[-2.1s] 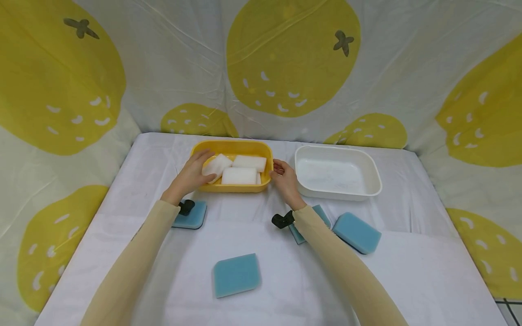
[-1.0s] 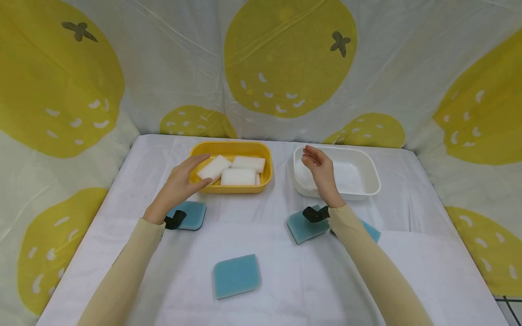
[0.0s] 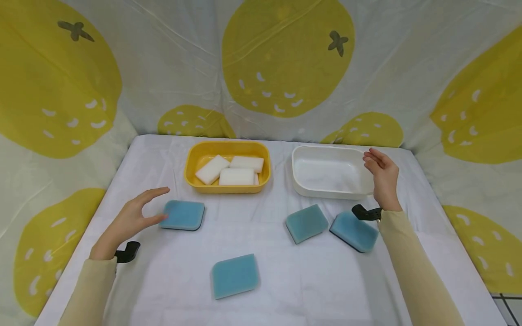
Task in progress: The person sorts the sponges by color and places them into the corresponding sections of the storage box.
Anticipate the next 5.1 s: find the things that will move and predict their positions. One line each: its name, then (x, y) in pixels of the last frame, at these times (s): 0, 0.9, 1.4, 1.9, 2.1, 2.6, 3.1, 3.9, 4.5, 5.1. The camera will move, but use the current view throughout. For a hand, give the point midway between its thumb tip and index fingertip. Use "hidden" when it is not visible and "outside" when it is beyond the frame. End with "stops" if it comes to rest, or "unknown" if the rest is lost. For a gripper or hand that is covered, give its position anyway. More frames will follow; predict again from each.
blue sponge: (183, 215) (183, 215) (182, 215) (183, 213) (186, 209) (207, 201) (239, 188) (291, 179) (312, 173) (318, 171)
left hand: (173, 204) (180, 216) (180, 216) (179, 214) (182, 210) (202, 202) (235, 190) (288, 178) (311, 170) (318, 168)
right hand: (374, 153) (384, 164) (379, 166) stops

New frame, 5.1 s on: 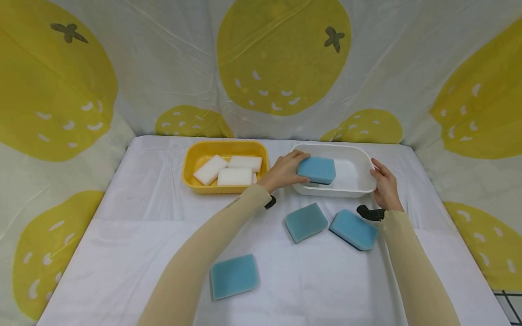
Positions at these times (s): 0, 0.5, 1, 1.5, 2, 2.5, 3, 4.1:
left hand: (316, 167) (318, 171) (317, 170) (312, 175) (312, 196) (309, 215) (307, 223) (309, 223)

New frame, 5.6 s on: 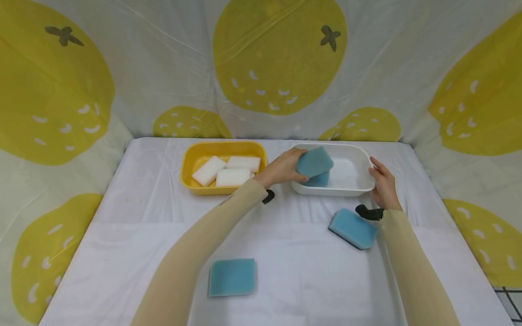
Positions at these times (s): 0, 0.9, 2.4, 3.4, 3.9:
left hand: (313, 164) (314, 164) (306, 158) (261, 214) (235, 248)

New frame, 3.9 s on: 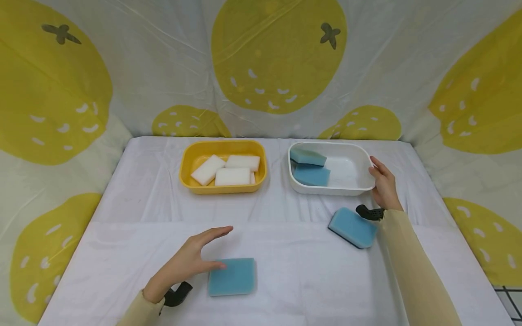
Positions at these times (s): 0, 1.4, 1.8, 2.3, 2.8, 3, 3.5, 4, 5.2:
blue sponge: (232, 276) (232, 276) (238, 260) (259, 220) (297, 186) (310, 175) (327, 166) (334, 167) (336, 176)
left hand: (234, 248) (232, 277) (236, 260) (257, 220) (295, 184) (308, 173) (327, 162) (334, 163) (340, 166)

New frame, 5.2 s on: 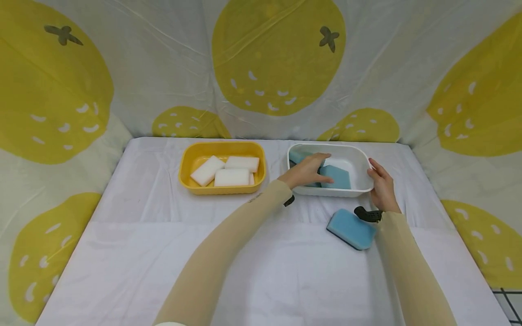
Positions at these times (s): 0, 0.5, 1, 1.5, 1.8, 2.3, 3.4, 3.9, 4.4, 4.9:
blue sponge with dark underside: (352, 229) (352, 229) (352, 229) (352, 229) (352, 229) (352, 229) (352, 229) (351, 229) (351, 229) (354, 219)
left hand: (339, 167) (312, 151) (297, 158) stops
right hand: (376, 162) (377, 162) (378, 162) (389, 162) (395, 162) (400, 172) (375, 220) (367, 227) (364, 230) (369, 219)

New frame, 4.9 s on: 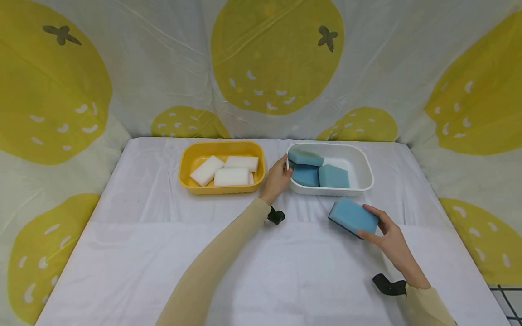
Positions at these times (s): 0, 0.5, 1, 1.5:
blue sponge with dark underside: (353, 217) (357, 188) (352, 166) hidden
right hand: (368, 217) (372, 188) (367, 163) unknown

